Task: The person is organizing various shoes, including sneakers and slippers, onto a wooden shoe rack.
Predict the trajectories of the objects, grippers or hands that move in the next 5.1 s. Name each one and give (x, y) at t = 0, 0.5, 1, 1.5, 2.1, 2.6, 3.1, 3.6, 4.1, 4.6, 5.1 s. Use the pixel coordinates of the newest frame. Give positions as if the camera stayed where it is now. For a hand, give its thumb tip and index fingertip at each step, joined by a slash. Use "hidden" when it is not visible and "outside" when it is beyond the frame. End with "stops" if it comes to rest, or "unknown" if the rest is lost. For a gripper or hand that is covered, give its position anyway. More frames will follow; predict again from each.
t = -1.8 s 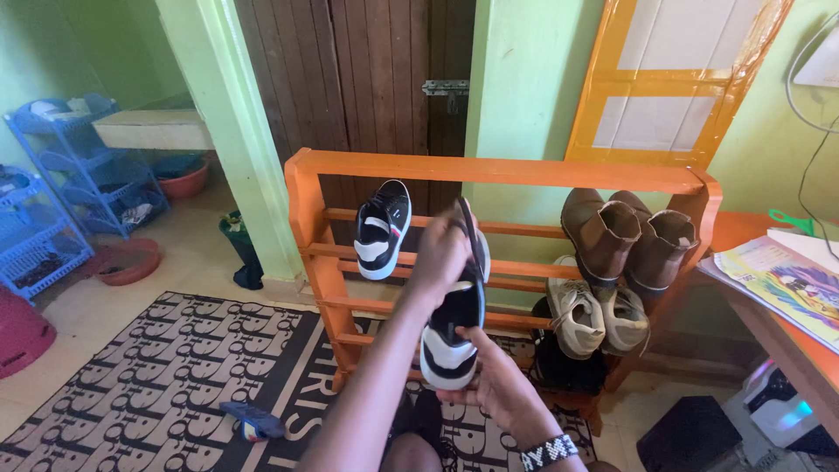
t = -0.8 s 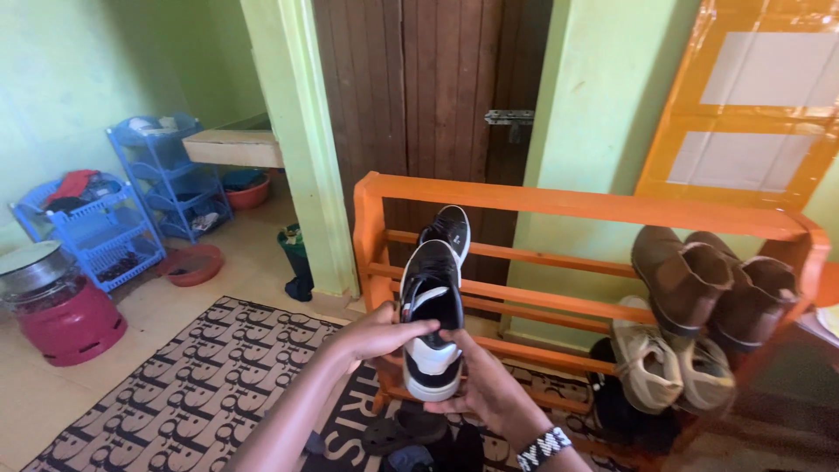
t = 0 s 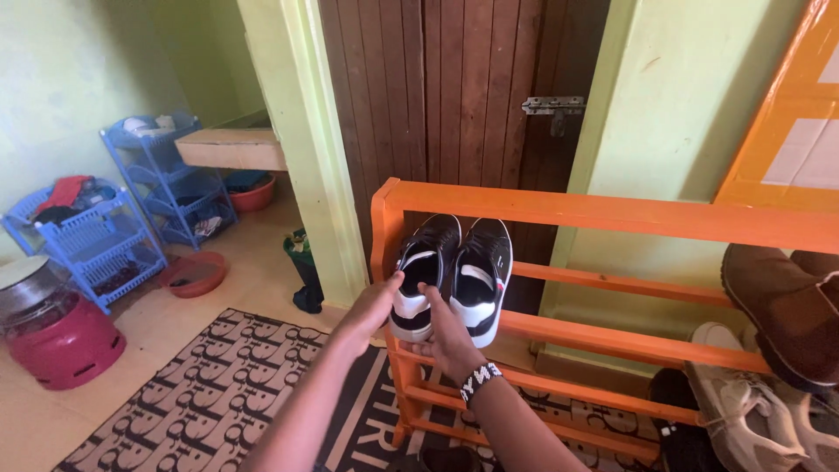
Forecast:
black and white sneaker: (422, 273) (430, 258) (431, 257) (436, 257) (424, 256) stops
black and white sneaker: (481, 279) (481, 279) (484, 259) (490, 259) (479, 257) stops
gray-brown clog: (436, 453) (436, 453) (436, 453) (436, 453) (436, 453) (436, 453) (436, 453) (436, 453) (436, 453) (436, 453) (433, 428)
left hand: (400, 274)/(397, 290) (411, 271)/(406, 284) (421, 278)/(413, 286) (420, 277)/(417, 284) (472, 275)/(485, 233) (486, 348)/(517, 315) (458, 395)/(470, 372) (421, 446)/(421, 428) outside outside/(403, 461) (423, 446)/(420, 428)
right hand: (425, 285)/(416, 297) (424, 280)/(425, 306) (454, 274)/(462, 258) (455, 271)/(474, 240) (482, 289)/(482, 268) (498, 365)/(502, 352) (478, 417)/(481, 406) outside/(480, 468) outside/(466, 466) outside/(459, 449) (455, 457)/(457, 424)

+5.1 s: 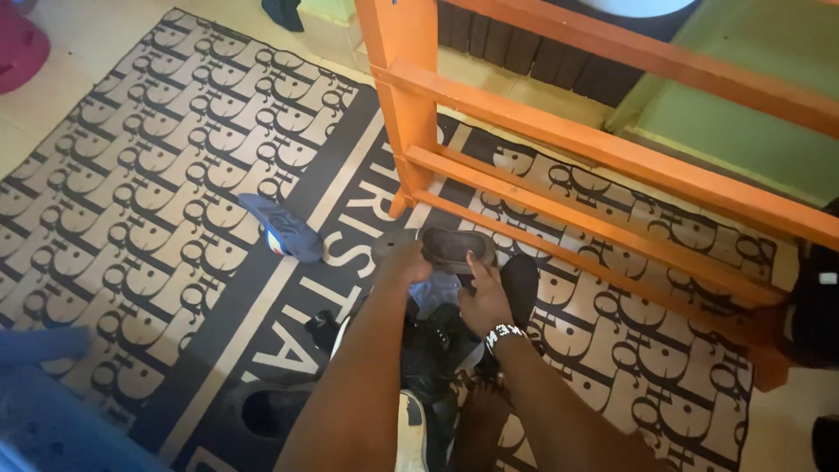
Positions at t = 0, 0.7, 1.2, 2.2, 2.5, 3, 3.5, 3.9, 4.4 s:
gray-brown clog: (437, 250) (428, 245) (401, 251) (539, 289) (803, 289) (804, 412) (718, 390) (693, 393) (683, 395)
left hand: (420, 264)/(419, 242) (440, 253)/(430, 256) (413, 258)/(383, 261) (520, 327)/(492, 256) (746, 336)/(754, 280) (741, 393)/(706, 319) (671, 366)/(639, 334) (651, 349)/(625, 334) (643, 348)/(617, 341)
right hand: (461, 291)/(470, 251) (440, 291)/(448, 257) (439, 289)/(454, 253) (537, 306)/(580, 265) (726, 311)/(770, 297) (794, 405)/(802, 389) (727, 389)/(740, 369) (696, 377)/(710, 420) (705, 375)/(722, 365)

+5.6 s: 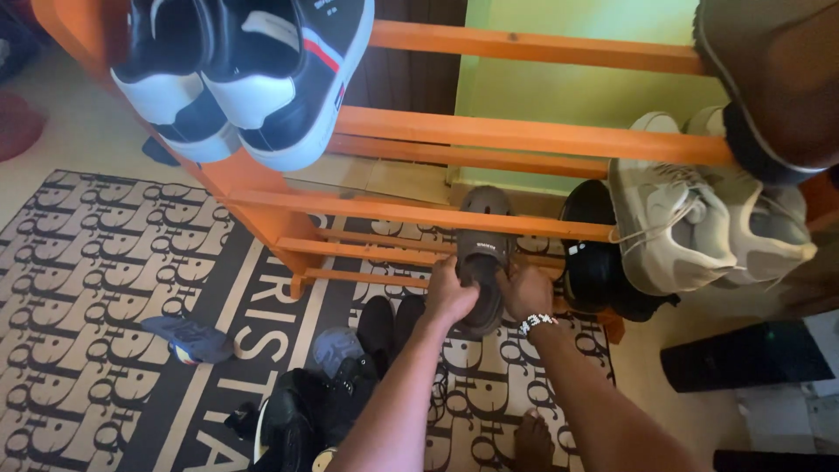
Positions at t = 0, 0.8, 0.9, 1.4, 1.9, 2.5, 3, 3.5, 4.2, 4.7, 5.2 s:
gray-brown clog: (481, 260) (479, 236) (478, 236) (475, 231) stops
gray-brown clog: hidden hidden hidden hidden hidden hidden hidden outside outside outside (185, 381)
left hand: (475, 281)/(466, 263) (486, 273)/(453, 237) (478, 276)/(459, 236) (483, 271)/(451, 239) (462, 271)/(455, 241) (437, 274)/(435, 273) (269, 409)/(271, 401) outside/(214, 471) outside outside/(184, 460) (215, 428)/(197, 400)
right hand: (496, 274)/(507, 277) (494, 276)/(509, 235) (492, 273)/(507, 236) (482, 272)/(497, 231) (481, 277)/(502, 240) (435, 289)/(429, 272) (249, 436)/(256, 420) outside outside outside/(230, 457) (241, 421)/(273, 362)

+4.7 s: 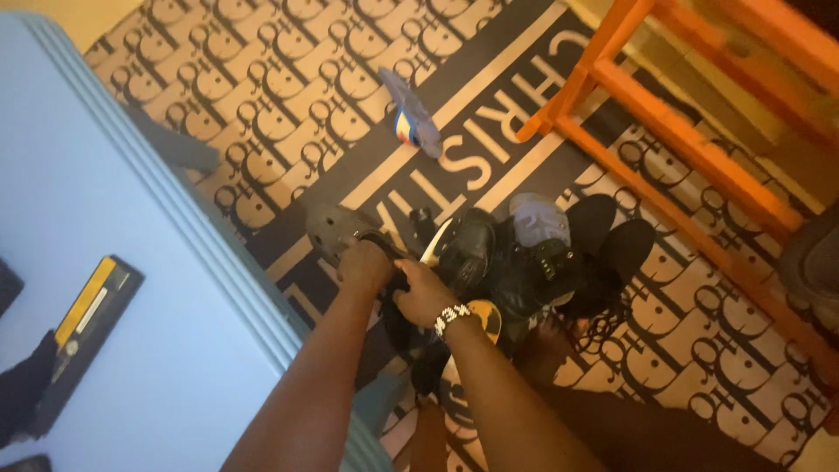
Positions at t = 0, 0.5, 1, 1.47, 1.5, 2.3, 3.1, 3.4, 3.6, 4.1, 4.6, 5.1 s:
gray-brown clog: (357, 245) (430, 177) (580, 184) (820, 248) (829, 257) (766, 301) (761, 291) (781, 295) (748, 287) (772, 284) (754, 252) (767, 201)
left hand: (378, 266)/(355, 235) (424, 238)/(421, 201) (525, 278)/(557, 228) (743, 269)/(731, 215) (749, 271)/(738, 218) (698, 297)/(686, 271) (677, 328)/(660, 290) (718, 283)/(679, 275) (750, 209)/(715, 229) (704, 214)/(655, 177) (679, 247)/(671, 237) (685, 205)/(682, 193)
right hand: (396, 297)/(398, 263) (437, 244)/(483, 209) (571, 226)/(583, 213) (789, 273)/(775, 269) (803, 284)/(787, 280) (770, 328)/(758, 348) (755, 296)/(748, 325) (780, 287)/(756, 317) (769, 289)/(759, 312) (790, 291)/(765, 313) (755, 266)/(746, 287) (755, 237)/(760, 224)

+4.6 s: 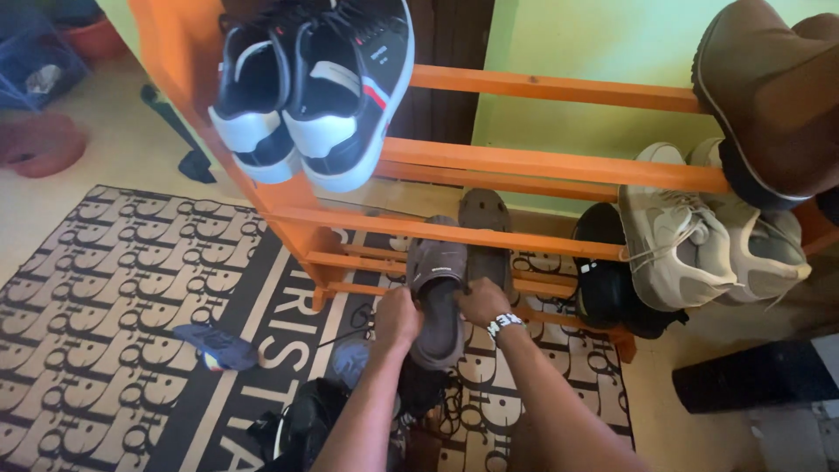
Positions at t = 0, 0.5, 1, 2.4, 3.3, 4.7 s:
gray-brown clog: (486, 243) (486, 243) (484, 239) (549, 252) stops
gray-brown clog: (437, 291) (432, 258) (432, 242) (495, 256) (504, 260) (497, 246)
left hand: (416, 308)/(411, 304) (412, 278)/(408, 271) (425, 263)/(403, 243) (483, 275)/(472, 261) (483, 277)/(480, 270) (465, 289)/(467, 279)
right hand: (454, 294)/(466, 307) (450, 275)/(452, 265) (468, 266)/(481, 252) (519, 280)/(533, 262) (515, 278)/(529, 254) (479, 305)/(473, 288)

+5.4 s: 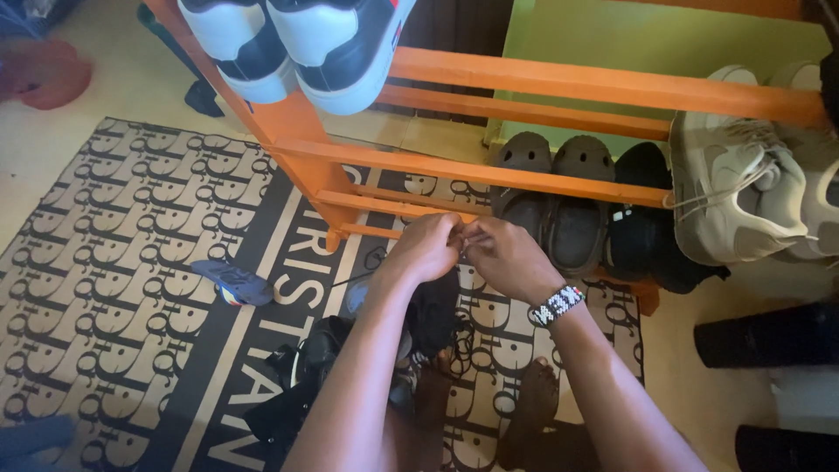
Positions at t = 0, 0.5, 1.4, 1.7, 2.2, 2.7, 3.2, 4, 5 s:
black lace-up shoe: (435, 312) (435, 312) (436, 293) (435, 294) (432, 292) (430, 288) (421, 277) (513, 249) (536, 217)
left hand: (458, 244)/(458, 232) (445, 277)/(445, 268) (421, 285)/(418, 286) (422, 283)/(416, 284) (423, 284)/(418, 284) (425, 281)/(418, 273) (430, 243)/(411, 238) (527, 234)/(486, 209) (538, 225)/(512, 194)
right hand: (473, 250)/(466, 238) (458, 281)/(460, 280) (436, 304)/(435, 298) (427, 302)/(429, 293) (449, 292)/(447, 292) (450, 292)/(450, 294) (447, 294)/(445, 268) (537, 224)/(545, 186) (572, 190)/(558, 194)

